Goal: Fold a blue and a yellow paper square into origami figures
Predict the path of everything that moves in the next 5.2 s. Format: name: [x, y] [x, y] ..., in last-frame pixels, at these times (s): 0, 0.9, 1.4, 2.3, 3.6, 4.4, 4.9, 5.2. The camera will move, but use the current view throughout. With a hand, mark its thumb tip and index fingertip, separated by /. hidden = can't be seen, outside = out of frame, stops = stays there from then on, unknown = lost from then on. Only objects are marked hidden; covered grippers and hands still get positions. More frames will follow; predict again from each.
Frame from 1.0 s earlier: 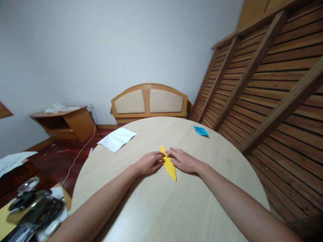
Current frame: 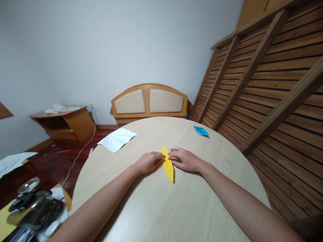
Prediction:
yellow origami paper: [168, 165] [169, 164] [168, 162] [168, 162] [169, 162] [166, 152] [170, 158] [171, 163]
left hand: [162, 162]/[167, 160] [163, 164]/[166, 160] [164, 158]/[164, 161] [163, 157]/[162, 159] [162, 161]/[167, 155] [161, 154]/[165, 152] [160, 154]/[167, 152] [160, 155]/[168, 154]
right hand: [172, 162]/[167, 160] [171, 159]/[170, 161] [169, 158]/[167, 158] [168, 155]/[168, 153] [169, 156]/[166, 157] [170, 155]/[165, 152] [172, 154]/[168, 153] [172, 154]/[169, 155]

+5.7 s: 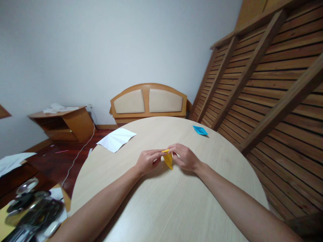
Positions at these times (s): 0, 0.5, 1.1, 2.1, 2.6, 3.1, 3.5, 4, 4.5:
yellow origami paper: [168, 158] [165, 153] [165, 155] [169, 155] [169, 154] [168, 154] [166, 144] [164, 150] [166, 155]
left hand: [159, 157]/[168, 155] [162, 155]/[165, 152] [162, 156]/[164, 154] [162, 155]/[165, 155] [160, 154]/[163, 152] [163, 157]/[164, 156] [161, 147]/[159, 148] [164, 151]/[163, 156] [167, 156]/[162, 162]
right hand: [173, 155]/[167, 154] [170, 155]/[166, 155] [168, 156]/[165, 156] [166, 157]/[166, 152] [167, 158]/[166, 153] [169, 158]/[165, 154] [165, 155]/[169, 139] [166, 154]/[165, 155] [166, 156]/[166, 156]

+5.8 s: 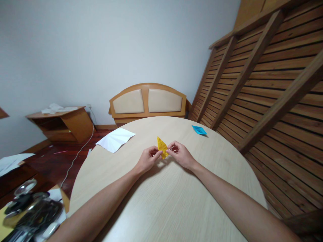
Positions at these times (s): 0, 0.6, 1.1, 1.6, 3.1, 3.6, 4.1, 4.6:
left hand: [164, 151]/[163, 154] [165, 153]/[164, 151] [165, 152]/[164, 150] [164, 152]/[164, 150] [163, 151]/[160, 147] [164, 152]/[162, 154] [164, 153]/[161, 154] [163, 153]/[159, 148]
right hand: [166, 150]/[168, 149] [166, 150]/[169, 150] [163, 155]/[165, 150] [166, 154]/[164, 149] [165, 155]/[164, 151] [165, 156]/[164, 155] [167, 153]/[168, 148] [168, 151]/[166, 151]

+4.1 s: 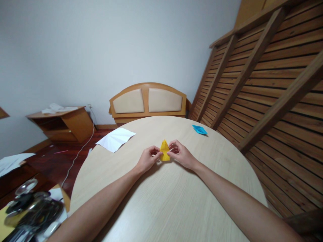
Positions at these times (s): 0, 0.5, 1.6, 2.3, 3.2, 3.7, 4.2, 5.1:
left hand: [164, 153]/[162, 153] [164, 153]/[159, 147] [163, 154]/[162, 147] [163, 155]/[164, 151] [163, 153]/[165, 154] stops
right hand: [167, 153]/[169, 147] [168, 151]/[167, 151] [167, 153]/[168, 147] [167, 154]/[165, 150] [166, 153]/[166, 153] [166, 153]/[168, 156] [167, 153]/[168, 155] [170, 150]/[168, 150]

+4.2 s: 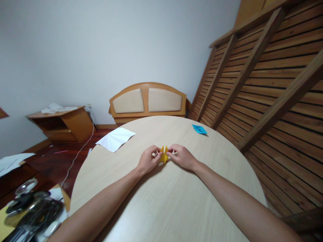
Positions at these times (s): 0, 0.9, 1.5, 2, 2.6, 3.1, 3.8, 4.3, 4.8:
right hand: [167, 153]/[168, 155] [170, 150]/[168, 150] [169, 148]/[168, 149] [169, 148]/[167, 148] [169, 149]/[168, 149] stops

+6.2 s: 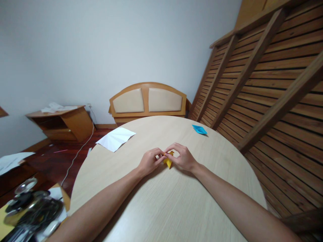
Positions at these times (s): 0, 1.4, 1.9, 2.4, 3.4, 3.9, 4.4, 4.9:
yellow origami paper: [169, 160] [167, 158] [166, 156] [165, 156] stops
left hand: [166, 156]/[166, 157] [164, 155]/[163, 157] [163, 155]/[163, 156] [162, 154]/[162, 156] [160, 151]/[161, 153] [160, 150]/[162, 151] [166, 157]/[163, 148] [165, 158]/[162, 148]
right hand: [166, 154]/[165, 154] [169, 152]/[168, 147] [168, 155]/[168, 155] [167, 154]/[167, 155] [170, 152]/[168, 153] [170, 158]/[169, 157] [167, 158]/[169, 159] [170, 157]/[172, 154]

